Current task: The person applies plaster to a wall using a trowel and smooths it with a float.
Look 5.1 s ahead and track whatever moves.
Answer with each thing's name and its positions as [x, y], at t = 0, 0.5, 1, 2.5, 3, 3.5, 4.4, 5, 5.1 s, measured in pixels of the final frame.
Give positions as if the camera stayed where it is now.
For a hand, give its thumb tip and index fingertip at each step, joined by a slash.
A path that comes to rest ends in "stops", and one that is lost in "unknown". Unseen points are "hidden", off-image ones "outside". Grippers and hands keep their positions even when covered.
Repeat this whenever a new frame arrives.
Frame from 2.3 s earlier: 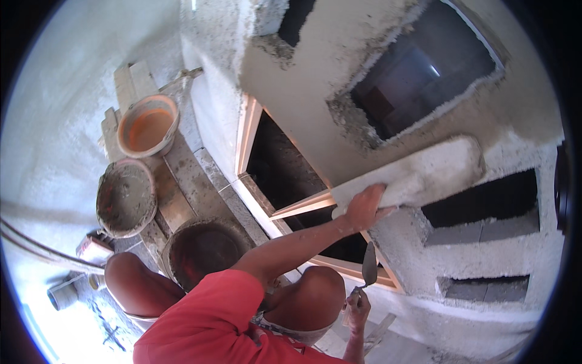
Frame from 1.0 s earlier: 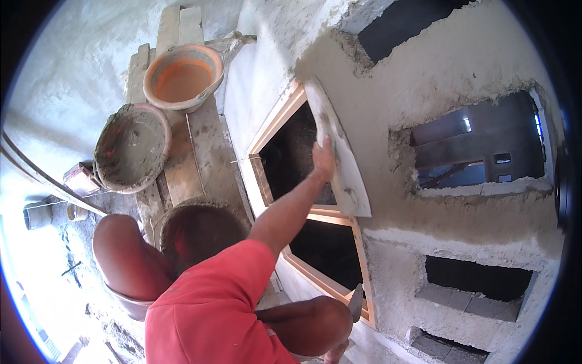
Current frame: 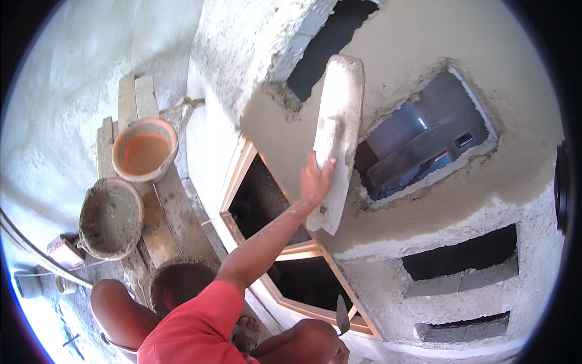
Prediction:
long white plastering float: [338, 141] [398, 60] [481, 106] [185, 63] [178, 85] [186, 92] stops
metal trowel with wooden handle: [342, 323] [343, 320] [348, 316] outside outside outside outside outside outside
left hand: [331, 159]/[318, 155] [403, 50]/[374, 38] [507, 133]/[485, 98] outside/[150, 9] outside/[148, 18] [150, 9]/[159, 28] [149, 8]/[154, 28] [156, 5]/[163, 27] [152, 10]/[158, 28]
right hand: [327, 343]/[328, 338] [330, 336]/[331, 334] [336, 331]/[334, 332] outside outside outside outside outside outside

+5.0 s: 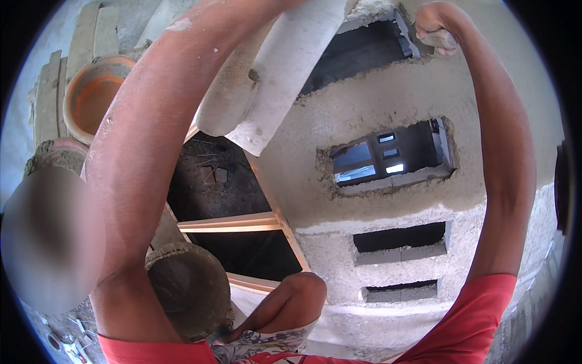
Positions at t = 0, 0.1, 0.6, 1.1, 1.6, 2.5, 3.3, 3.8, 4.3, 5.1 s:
long white plastering float: [280, 56] [276, 56] [275, 38] [292, 16] [288, 20] [292, 29] [277, 47] [276, 52] [269, 57] [268, 62]
metal trowel with wooden handle: [429, 35] [424, 34] [455, 169] [395, 193] [422, 153] [371, 159] [338, 165] [332, 167] [344, 168] [359, 182]
left hand: outside outside outside outside outside outside/[287, 5] outside/[288, 1] outside outside outside
right hand: [417, 26]/[420, 26] [418, 26]/[421, 26] [448, 193]/[447, 177] [397, 204]/[396, 187] [427, 155]/[425, 145] [379, 152]/[379, 142] [345, 159]/[344, 152] [337, 160]/[338, 153] [348, 166]/[347, 156] [361, 184]/[356, 179]

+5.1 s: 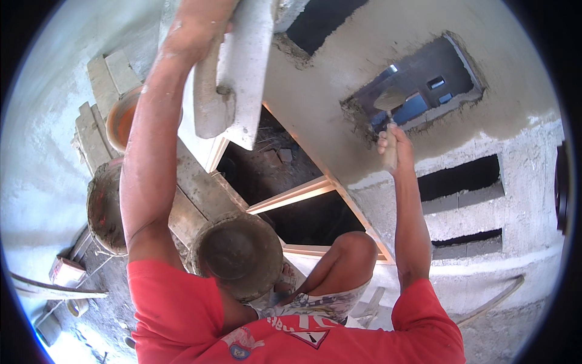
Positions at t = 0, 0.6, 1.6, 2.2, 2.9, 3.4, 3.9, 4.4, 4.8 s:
long white plastering float: [238, 47] [236, 43] [234, 41] [238, 46] [241, 44] [238, 42] [232, 47] [208, 49] [192, 54]
metal trowel with wooden handle: [391, 126] [380, 170] [345, 149] [341, 153] [351, 147] [343, 149] [351, 184] [377, 67] [362, 12]
left hand: outside outside/[227, 6] outside/[228, 19] outside/[229, 21] outside/[235, 18] outside/[232, 14] outside/[225, 5] outside outside
right hand: [392, 126]/[387, 123] [380, 174]/[376, 176] [344, 145]/[339, 147] [339, 154]/[333, 154] [353, 146]/[344, 149] [340, 154]/[336, 153] [353, 196]/[352, 191] [379, 55]/[367, 57] [358, 2]/[354, 6]

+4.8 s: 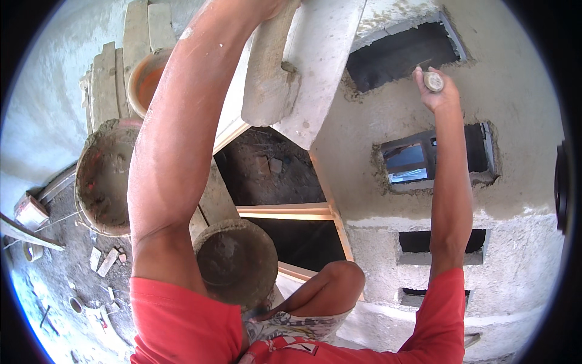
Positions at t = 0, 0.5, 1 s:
long white plastering float: [305, 50] [299, 55] [286, 48]
metal trowel with wooden handle: [429, 76] [377, 95] [359, 86]
right hand: [430, 67]/[425, 68] [380, 89]/[376, 90] [362, 78]/[359, 81]

